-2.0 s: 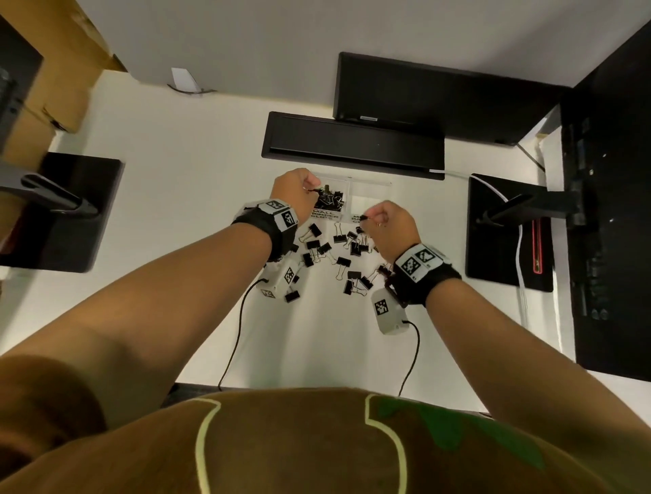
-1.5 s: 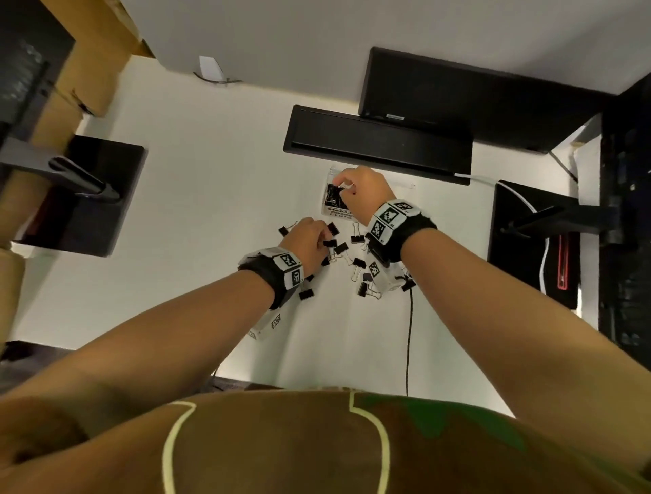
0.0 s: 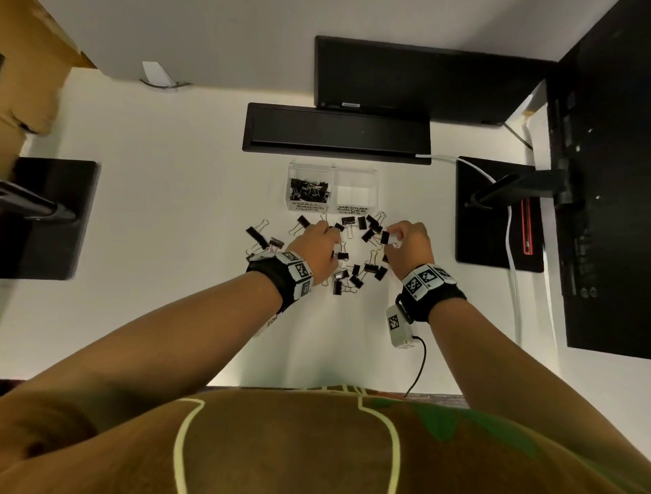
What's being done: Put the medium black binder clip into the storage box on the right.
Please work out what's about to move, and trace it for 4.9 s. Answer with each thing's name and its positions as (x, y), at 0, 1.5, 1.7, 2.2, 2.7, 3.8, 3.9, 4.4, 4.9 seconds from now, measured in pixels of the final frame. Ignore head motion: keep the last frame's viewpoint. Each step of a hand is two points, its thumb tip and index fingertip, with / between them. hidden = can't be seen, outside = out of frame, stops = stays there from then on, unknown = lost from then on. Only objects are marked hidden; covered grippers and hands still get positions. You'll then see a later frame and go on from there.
black binder clip: (386, 237) (379, 243) (379, 237) (373, 240) (374, 245) hidden hidden hidden hidden
black binder clip: hidden hidden hidden hidden hidden hidden hidden (357, 243) (318, 180)
left hand: (335, 255)/(338, 239) (337, 232)/(332, 216) (335, 235)/(333, 223) (332, 233)/(324, 237) (310, 175)/(309, 176) (322, 273)/(331, 255) (330, 279)/(340, 264) (322, 280)/(325, 264) (285, 270)/(290, 253)
right hand: (391, 245)/(389, 232) (378, 246)/(373, 239) (389, 239)/(380, 231) (374, 244)/(380, 244) (379, 247)/(380, 244) (372, 267)/(361, 261) (365, 267)/(361, 261) (359, 248)/(359, 243) (320, 181)/(317, 175)

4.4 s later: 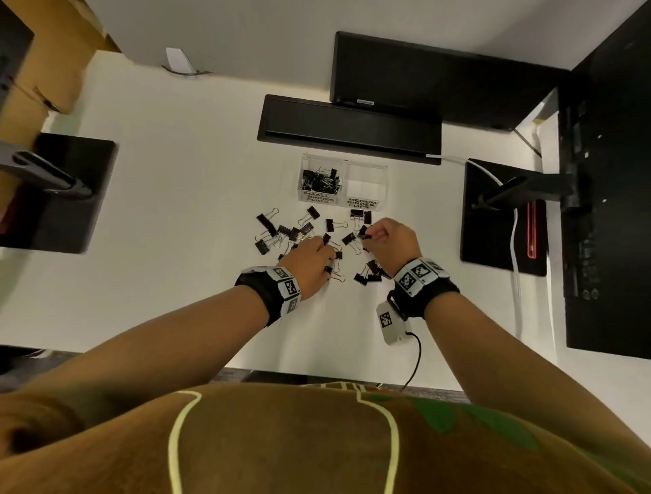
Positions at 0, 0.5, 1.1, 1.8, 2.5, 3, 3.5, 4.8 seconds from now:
black binder clip: (364, 235) (330, 171) hidden hidden hidden hidden hidden hidden
black binder clip: hidden hidden hidden (381, 262) (361, 259) (368, 185) (349, 182) hidden
black binder clip: hidden hidden hidden hidden hidden (323, 266) (336, 261) (357, 181)
black binder clip: hidden hidden hidden (357, 282) (357, 282) (357, 282) (357, 282) (386, 256)
left hand: (328, 269)/(331, 255) (292, 258)/(298, 241) (295, 265)/(296, 246) (275, 255)/(279, 240) (321, 276)/(327, 268) (320, 270)/(326, 255) (329, 264)/(339, 249) (364, 186)/(363, 172)
right hand: (366, 240)/(367, 235) (332, 172)/(329, 166) (354, 255)/(344, 242) (381, 266)/(381, 258) (365, 263)/(356, 255) (372, 183)/(366, 182) (375, 195)/(370, 184) (372, 254)/(376, 257)

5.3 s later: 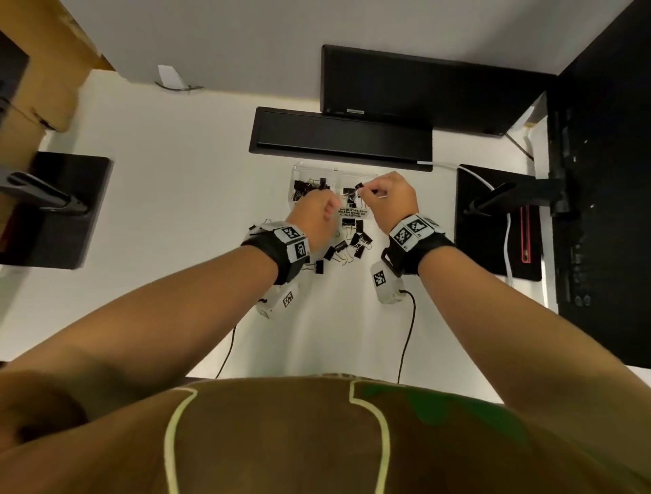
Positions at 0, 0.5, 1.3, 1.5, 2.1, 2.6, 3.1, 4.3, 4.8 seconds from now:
black binder clip: hidden hidden (347, 259) (353, 261) (356, 186) hidden hidden hidden hidden
black binder clip: hidden hidden hidden hidden (319, 250) (331, 198) (350, 193) hidden hidden
black binder clip: hidden hidden hidden hidden hidden hidden hidden (334, 245) (345, 274)
left hand: (329, 216)/(339, 207) (321, 274)/(326, 259) (319, 267)/(329, 255) (313, 265)/(320, 256) (321, 249)/(324, 242) (339, 199)/(340, 196) (354, 195)/(351, 187) (311, 252)/(317, 239) (316, 241)/(317, 226)
right hand: (363, 186)/(362, 191) (361, 252)/(355, 234) (351, 265)/(342, 249) (351, 264)/(350, 253) (355, 192)/(355, 180) (365, 196)/(353, 193) (365, 246)/(350, 229) (346, 249)/(326, 236) (341, 281)/(333, 265)

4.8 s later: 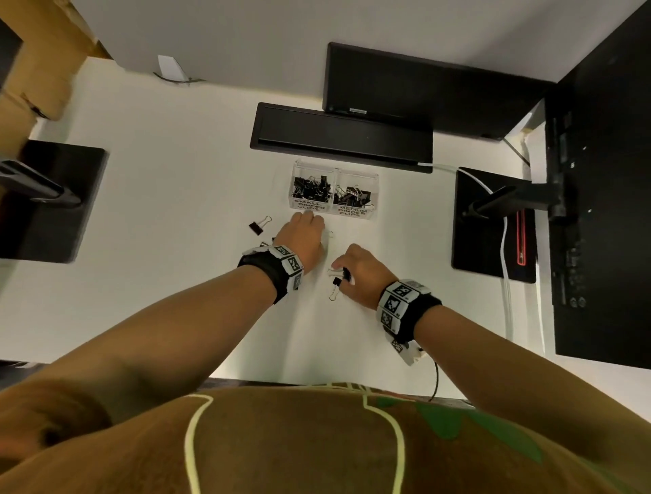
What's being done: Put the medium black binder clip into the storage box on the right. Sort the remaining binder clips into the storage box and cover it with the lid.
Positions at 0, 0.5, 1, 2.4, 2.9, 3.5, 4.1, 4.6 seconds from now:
black binder clip: (337, 282) (348, 280) (367, 191) hidden hidden hidden hidden hidden
black binder clip: hidden (311, 228) (307, 236) (327, 189) hidden hidden hidden hidden
black binder clip: hidden hidden hidden hidden (283, 258) (304, 266) (361, 189) hidden
black binder clip: hidden hidden hidden hidden (266, 264) (260, 258) (267, 250) (252, 241)
left hand: (317, 239)/(318, 224) (303, 235)/(304, 223) (299, 241)/(308, 233) (314, 190)/(331, 182) (261, 243)/(266, 236) (267, 263)/(264, 251) (270, 254)/(266, 241) (257, 245)/(249, 235)
right hand: (342, 279)/(334, 264) (347, 284)/(347, 275) (359, 194)/(366, 183) (372, 190)/(367, 186) (319, 213)/(316, 206) (299, 270)/(297, 264) (354, 187)/(354, 183) (298, 251)/(266, 231)

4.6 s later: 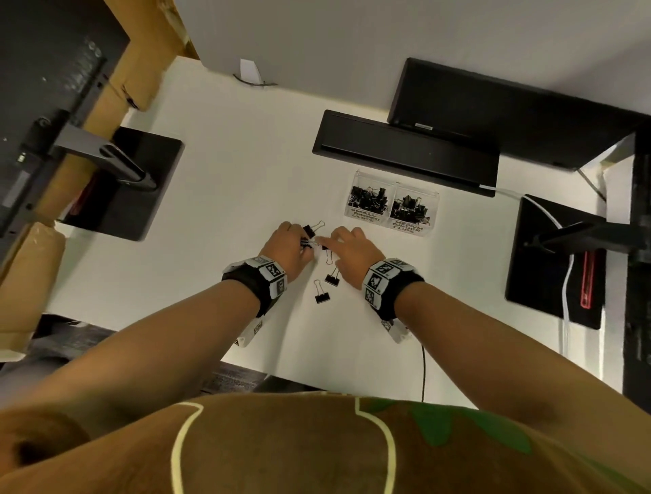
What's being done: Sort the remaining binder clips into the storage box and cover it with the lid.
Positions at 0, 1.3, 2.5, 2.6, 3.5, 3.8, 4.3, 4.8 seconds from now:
black binder clip: (305, 243) (387, 209) hidden hidden hidden hidden hidden hidden
black binder clip: (333, 279) (333, 279) (351, 288) (340, 288) (448, 233) (462, 200) hidden hidden
black binder clip: (322, 297) (322, 297) (322, 297) (322, 297) (431, 227) (446, 195) (434, 202) (427, 207)
left hand: (309, 248)/(302, 237) (389, 211)/(395, 204) (305, 255)/(308, 242) (304, 256)/(308, 243) (405, 182)/(416, 180) (404, 186)/(417, 185) (400, 197)/(408, 191) (411, 211)/(409, 206)
right hand: (348, 259)/(318, 236) (430, 197)/(436, 193) (346, 292)/(349, 279) (337, 295)/(335, 282) (438, 229)/(429, 225) (453, 193)/(445, 191) (428, 198)/(425, 196) (425, 213)/(420, 204)

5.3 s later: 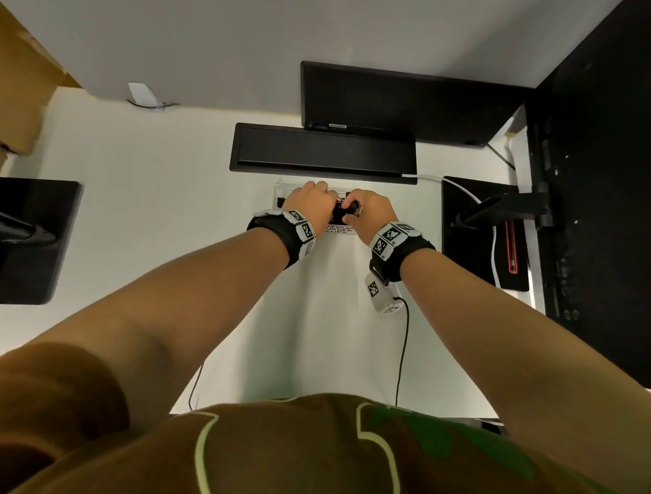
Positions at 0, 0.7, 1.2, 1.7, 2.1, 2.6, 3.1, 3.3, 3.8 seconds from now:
clear plastic box lid: hidden hidden hidden hidden hidden (335, 181) (344, 169) (338, 209) (336, 210)
clear plastic box lid: hidden hidden hidden hidden hidden (293, 181) (298, 160) (300, 178) (295, 168)
left hand: (327, 208)/(330, 199) (323, 205)/(325, 205) (277, 193)/(275, 180) (272, 201)/(273, 186) (271, 202)/(272, 186) (270, 199)/(273, 182) (267, 186)/(279, 171) (269, 177)/(272, 164) (267, 161)/(269, 162)
right hand: (346, 218)/(344, 207) (348, 202)/(345, 187) (336, 210)/(328, 202) (323, 220)/(324, 218) (326, 215)/(325, 214) (343, 181)/(346, 184) (370, 178)/(353, 189) (360, 190)/(350, 203) (343, 214)/(346, 204)

